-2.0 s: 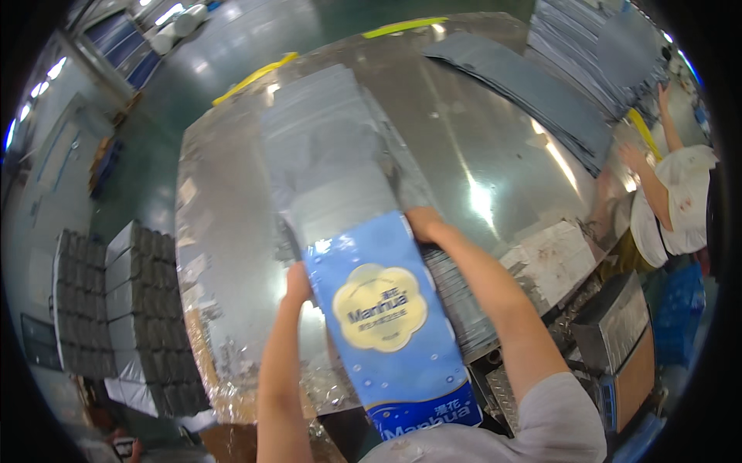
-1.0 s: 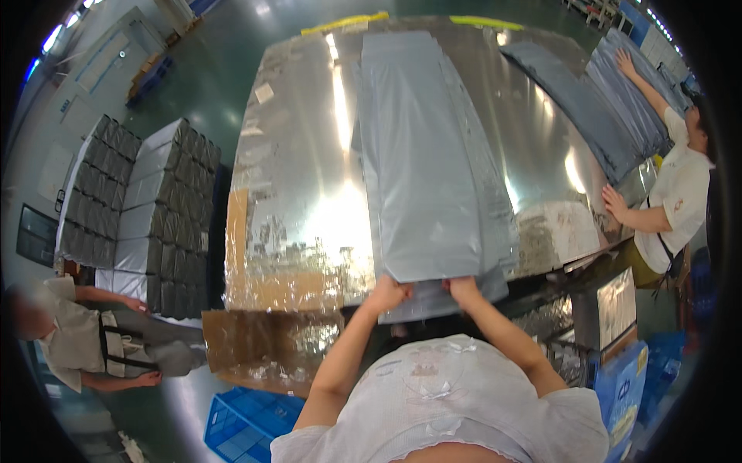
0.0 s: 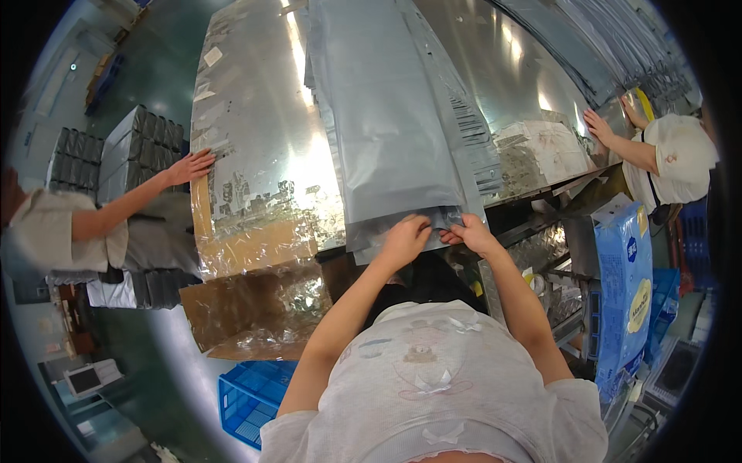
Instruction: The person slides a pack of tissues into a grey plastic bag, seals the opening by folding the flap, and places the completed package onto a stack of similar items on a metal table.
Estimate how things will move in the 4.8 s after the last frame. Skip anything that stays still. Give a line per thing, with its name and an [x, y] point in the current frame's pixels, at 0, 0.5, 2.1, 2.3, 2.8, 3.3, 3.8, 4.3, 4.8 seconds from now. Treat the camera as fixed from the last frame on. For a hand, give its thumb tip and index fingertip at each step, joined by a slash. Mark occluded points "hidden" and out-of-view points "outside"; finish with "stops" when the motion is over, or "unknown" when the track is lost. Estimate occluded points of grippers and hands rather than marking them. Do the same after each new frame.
grey plastic mailer bag: [388, 116] [389, 100] [389, 106] [387, 120] [389, 128] stops
left hand: [429, 232]/[426, 222] [457, 225]/[453, 226] [408, 189]/[394, 141] [401, 193]/[393, 146] [395, 197]/[395, 148] [374, 203]/[346, 172] [346, 218]/[345, 233] [225, 267]/[234, 266] [342, 209]/[355, 223]
right hand: [452, 227]/[444, 227] [454, 227]/[449, 227] [458, 177]/[450, 183] [459, 201]/[454, 207] [463, 198]/[463, 205] [465, 165]/[468, 172] [471, 161]/[477, 166] stops

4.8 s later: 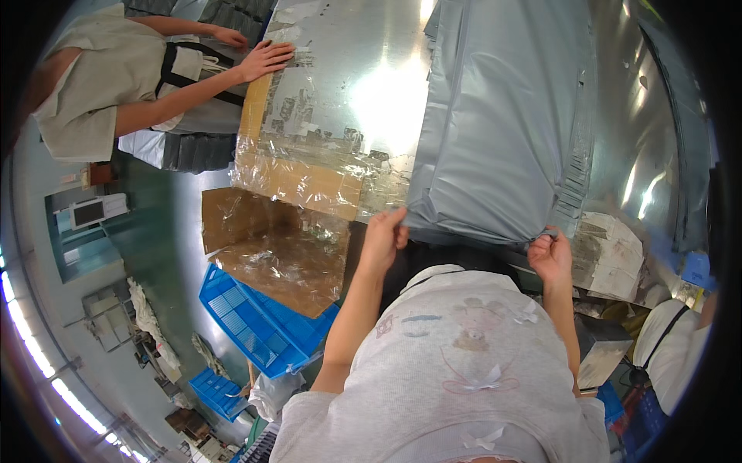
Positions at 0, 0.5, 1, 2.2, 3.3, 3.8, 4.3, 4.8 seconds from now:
grey plastic mailer bag: [496, 122] [513, 110] [516, 83] [324, 55] outside stops
grey plastic mailer bag: hidden hidden hidden [513, 79] [524, 87] [529, 52] [543, 3] [543, 30]
left hand: [399, 203]/[404, 223] [430, 147]/[428, 167] [438, 116]/[441, 125] [271, 121]/[274, 116] [494, 151]/[498, 135] [494, 86]/[493, 81] [564, 73]/[562, 42] [552, 70]/[546, 38]
right hand: [548, 225]/[551, 234] [548, 188]/[541, 211] [538, 187]/[546, 211] [358, 150]/[376, 158] [556, 151]/[554, 153] [573, 37]/[572, 39] [595, 24]/[592, 28] [644, 192]/[652, 188]

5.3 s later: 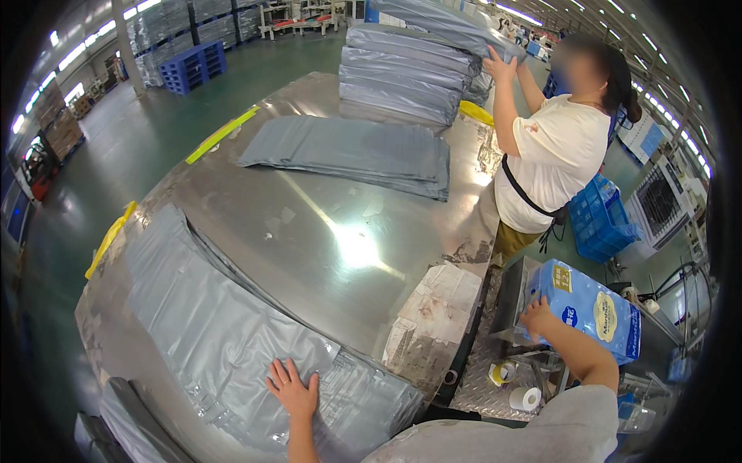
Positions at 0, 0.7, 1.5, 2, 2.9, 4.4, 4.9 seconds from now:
blue Manhua tissue pack: [586, 310] [541, 314] [311, 346] [343, 338] outside [319, 436] [307, 426]
grey plastic mailer bag: [226, 324] [226, 324] [226, 324] [226, 324] [226, 324] [194, 321] [189, 315]
right hand: [533, 333]/[526, 318] [483, 339]/[482, 335] [250, 315]/[246, 303] [440, 306]/[441, 321] [420, 453]/[385, 416] [253, 323]/[254, 323] [237, 324]/[238, 323]

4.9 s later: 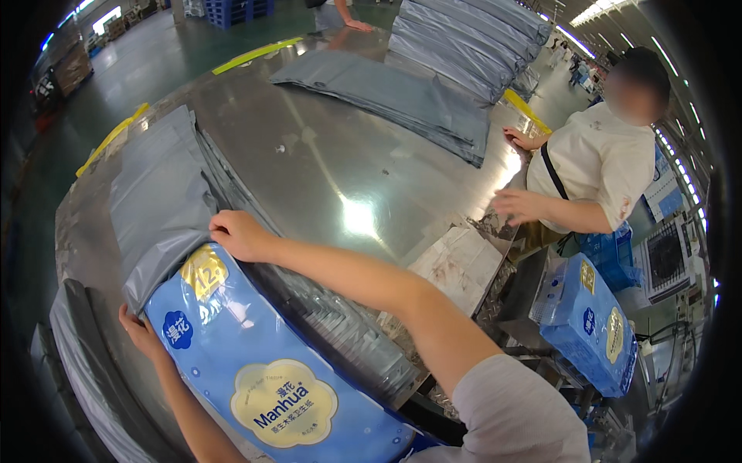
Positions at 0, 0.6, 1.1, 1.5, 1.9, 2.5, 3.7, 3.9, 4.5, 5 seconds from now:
blue Manhua tissue pack: [272, 388] [289, 384] [373, 453] hidden hidden hidden hidden hidden hidden hidden
grey plastic mailer bag: [162, 214] [180, 255] [261, 361] [276, 394] [280, 399] [287, 398] [284, 387] [282, 399] [262, 384] [271, 367]
left hand: [143, 316]/[126, 306] [198, 350]/[195, 348] outside outside outside [377, 449]/[371, 441] outside outside/[260, 459] [312, 456]/[266, 450] outside
right hand: [216, 236]/[217, 234] [267, 268]/[264, 263] [422, 406]/[418, 404] [407, 438]/[405, 435] [386, 431]/[392, 435] [403, 427]/[397, 427] [395, 414]/[389, 401] [401, 404]/[400, 404] [392, 389]/[386, 396] [381, 375]/[378, 383]

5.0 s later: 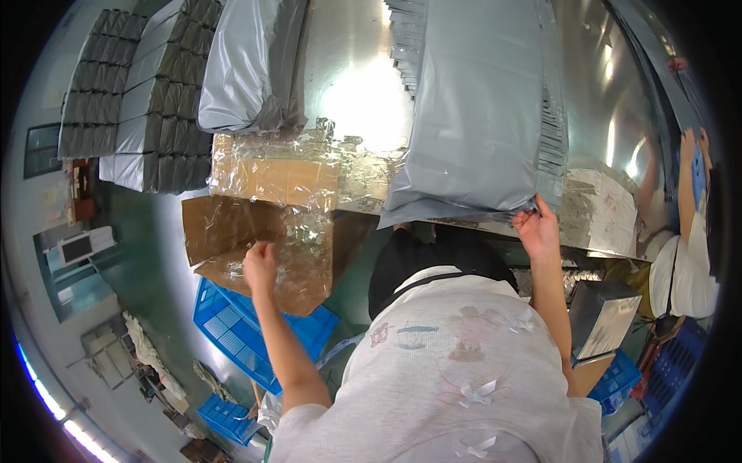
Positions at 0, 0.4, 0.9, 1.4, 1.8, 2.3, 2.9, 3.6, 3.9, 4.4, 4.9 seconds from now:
grey plastic mailer bag: [478, 106] [478, 99] [483, 106] [481, 95] [487, 88] [486, 73] [316, 38] [234, 14] [238, 16] stops
left hand: [274, 242]/[274, 243] [403, 163]/[396, 155] [320, 227]/[334, 241] [400, 155]/[401, 171] [415, 139]/[411, 154] [385, 142]/[412, 150] [251, 162]/[293, 127] [185, 75]/[200, 82] [173, 107]/[190, 103] [178, 124]/[189, 105] [184, 119]/[196, 103]
right hand: [538, 195]/[531, 198] [539, 190]/[528, 191] [536, 191]/[525, 193] [532, 183]/[526, 190] [525, 175]/[533, 193] [560, 156]/[578, 174] [339, 251]/[341, 244] [230, 84]/[240, 88] [232, 79]/[248, 77] [228, 49]/[273, 24] [239, 59]/[271, 39]

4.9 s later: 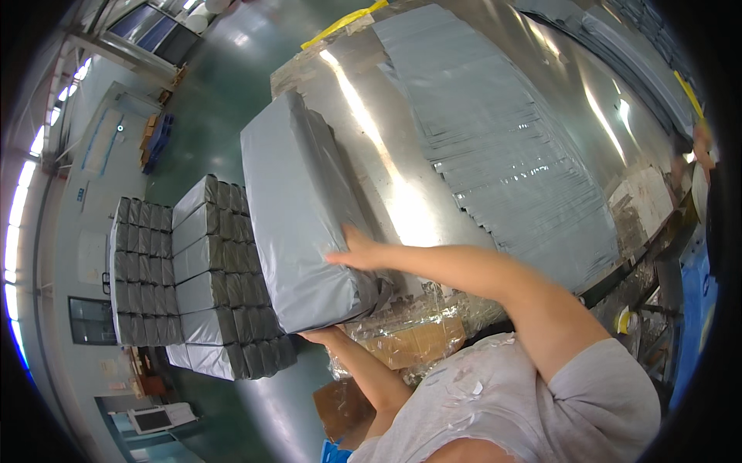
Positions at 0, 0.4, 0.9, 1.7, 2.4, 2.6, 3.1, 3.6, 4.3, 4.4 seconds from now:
blue Manhua tissue pack: [696, 313] [696, 313] [696, 313] [696, 313] [696, 313] [696, 313] [686, 327] [688, 315] [646, 188] [642, 159]
pile of flat grey mailer bags: [499, 156] [499, 156] [481, 157] [481, 156] [483, 165] stops
left hand: [291, 325]/[292, 306] [408, 323]/[415, 327] [405, 133]/[400, 140] [429, 159]/[430, 166] [434, 199]/[436, 209] [433, 197]/[429, 205] [512, 189]/[503, 189] [577, 240]/[572, 235] [604, 214]/[594, 204] [572, 175]/[564, 169]
right hand: [331, 262]/[343, 231] [535, 294]/[531, 298] [562, 150]/[557, 154] [527, 102]/[527, 104] [553, 146]/[553, 149] [615, 173]/[616, 174] [687, 238]/[687, 239] [687, 233]/[688, 234] [586, 92]/[588, 93] [556, 44]/[554, 46]

